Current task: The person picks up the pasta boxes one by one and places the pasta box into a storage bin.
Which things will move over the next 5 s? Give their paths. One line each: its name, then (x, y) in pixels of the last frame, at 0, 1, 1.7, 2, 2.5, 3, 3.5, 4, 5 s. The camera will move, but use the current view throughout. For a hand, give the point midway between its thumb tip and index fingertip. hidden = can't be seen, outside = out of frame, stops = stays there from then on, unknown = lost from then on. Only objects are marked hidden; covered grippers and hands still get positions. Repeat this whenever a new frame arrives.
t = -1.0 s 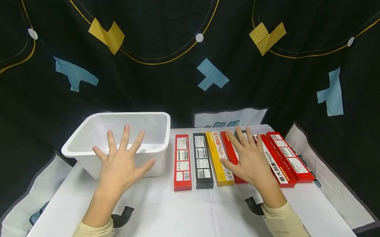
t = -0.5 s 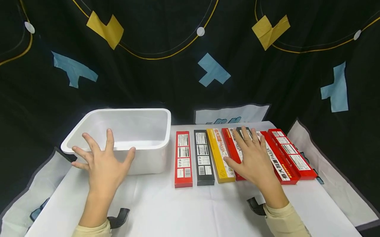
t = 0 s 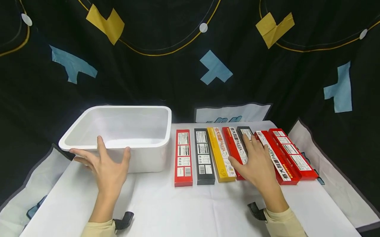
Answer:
red pasta box with white PASTA label: (235, 150) (235, 150) (235, 149) (236, 149) (237, 149) (242, 145) (247, 133) (234, 111) (154, 103)
right hand: (232, 147) (237, 173) (240, 175) (241, 175) (242, 171) (251, 156) (265, 140) (260, 121) (186, 98)

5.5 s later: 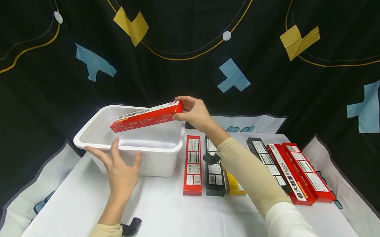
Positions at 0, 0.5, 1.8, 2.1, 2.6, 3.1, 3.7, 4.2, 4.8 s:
red pasta box with white PASTA label: (147, 117) (139, 129) (154, 146) stops
yellow pasta box: (234, 183) (234, 183) (234, 183) (234, 183) (234, 183) (234, 183) (234, 183) (232, 162) (241, 156)
right hand: (170, 107) (154, 116) (187, 118) (197, 121) (218, 137) (232, 157) (233, 172) (230, 183) (244, 166)

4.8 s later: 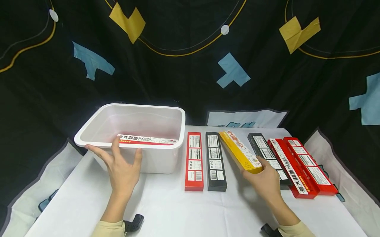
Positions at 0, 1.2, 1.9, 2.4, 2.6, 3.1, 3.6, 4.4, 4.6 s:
yellow pasta box: (240, 151) (250, 125) (201, 124) (167, 128) (159, 131) (145, 133) (145, 133) hidden hidden
right hand: (244, 162) (269, 128) (228, 121) (196, 123) (185, 125) (163, 126) (149, 128) (159, 124) (163, 124)

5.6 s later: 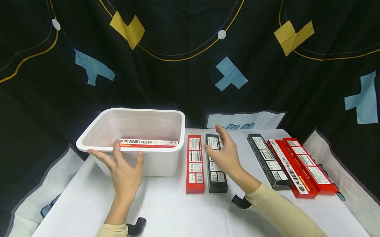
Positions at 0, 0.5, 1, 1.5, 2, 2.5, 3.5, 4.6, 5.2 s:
black pasta box: (216, 168) (216, 168) (214, 161) (213, 159) (219, 157) (230, 148) (240, 128) (197, 100) (166, 106)
right hand: (206, 134) (217, 150) (209, 175) (211, 180) (225, 175) (241, 152) (261, 121) (230, 88) (193, 91)

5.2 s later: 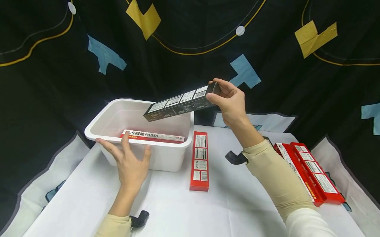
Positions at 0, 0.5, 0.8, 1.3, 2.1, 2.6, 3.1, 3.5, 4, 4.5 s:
black pasta box: (182, 103) (160, 111) (152, 115) (146, 120) (150, 125) (151, 134) stops
right hand: (206, 88) (177, 91) (165, 96) (158, 103) (170, 115) (179, 110) (199, 119) (201, 144) (198, 168) (195, 175)

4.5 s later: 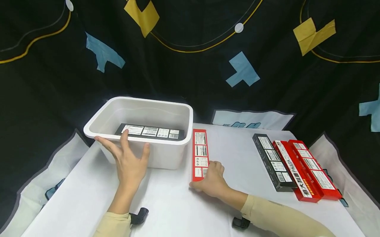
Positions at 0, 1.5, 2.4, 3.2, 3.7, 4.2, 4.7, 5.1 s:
red pasta box with white info panels: (201, 155) (222, 143) (240, 118) (214, 105) (187, 104) (160, 111) (145, 127) (144, 129)
right hand: (193, 173) (231, 145) (261, 120) (243, 105) (214, 100) (187, 104) (164, 117) (156, 123)

